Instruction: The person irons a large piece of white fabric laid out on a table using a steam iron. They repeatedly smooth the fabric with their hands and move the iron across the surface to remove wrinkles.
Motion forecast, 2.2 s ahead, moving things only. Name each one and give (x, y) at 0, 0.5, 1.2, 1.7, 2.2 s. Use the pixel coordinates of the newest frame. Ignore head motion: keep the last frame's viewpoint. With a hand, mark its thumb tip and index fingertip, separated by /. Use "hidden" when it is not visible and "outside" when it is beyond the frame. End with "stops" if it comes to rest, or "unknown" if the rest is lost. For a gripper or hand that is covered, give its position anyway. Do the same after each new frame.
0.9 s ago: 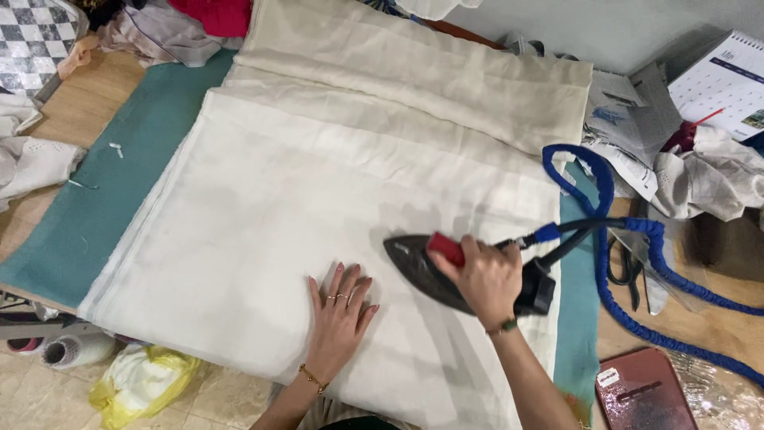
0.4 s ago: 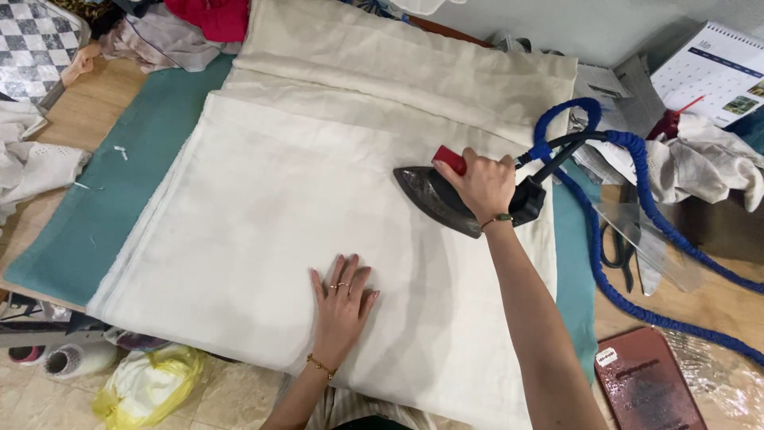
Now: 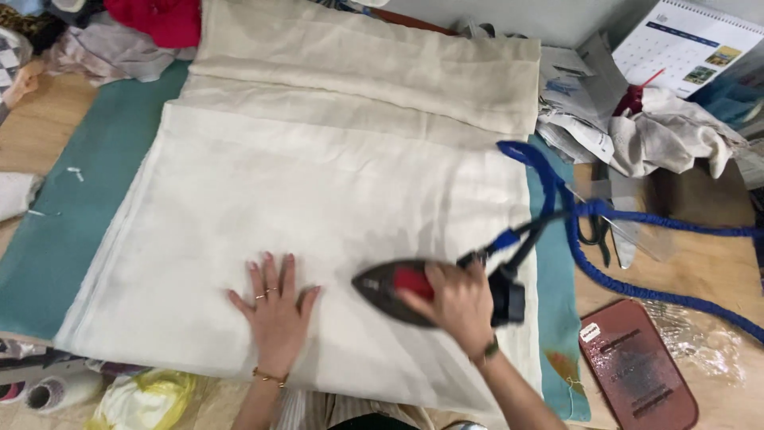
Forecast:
black steam iron with red handle and blue hose: (432, 293) (478, 267) (488, 264) (473, 323) (471, 322)
right hand: (400, 290)/(435, 275) (453, 270)/(486, 255) (461, 258)/(496, 251) (449, 315)/(479, 310) (448, 313)/(479, 307)

